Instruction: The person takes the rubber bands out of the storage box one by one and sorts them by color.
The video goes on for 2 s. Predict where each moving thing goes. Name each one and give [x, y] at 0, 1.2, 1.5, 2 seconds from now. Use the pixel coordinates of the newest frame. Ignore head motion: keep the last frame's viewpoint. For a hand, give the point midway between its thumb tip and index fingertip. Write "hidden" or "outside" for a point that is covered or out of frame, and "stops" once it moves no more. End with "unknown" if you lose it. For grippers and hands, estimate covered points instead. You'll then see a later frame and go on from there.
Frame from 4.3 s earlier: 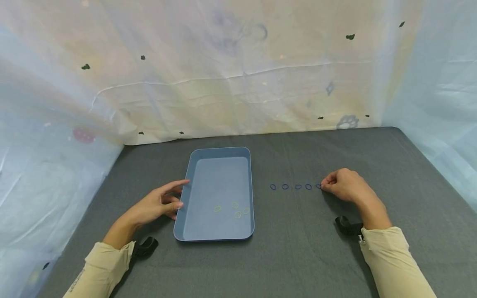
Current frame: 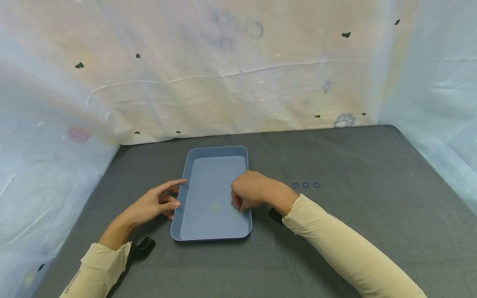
yellow rubber band: [242, 210] [245, 201] [262, 199] [274, 191]
right hand: [239, 212] [243, 200] [259, 201] [271, 192]

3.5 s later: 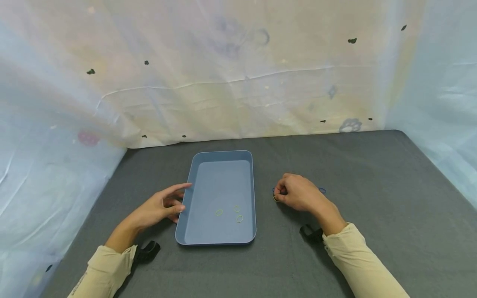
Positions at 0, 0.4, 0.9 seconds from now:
right hand: [273, 199] [275, 199] [261, 196]

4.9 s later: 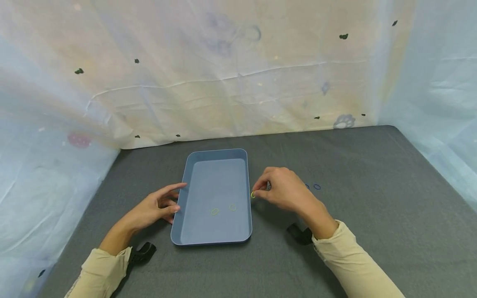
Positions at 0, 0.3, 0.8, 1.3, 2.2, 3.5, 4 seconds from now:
yellow rubber band: [253, 195] [254, 191] [264, 186] [276, 185] [284, 197] [283, 197] hidden
right hand: [251, 195] [254, 193] [264, 188] [276, 187] [287, 196] [263, 188] [247, 196]

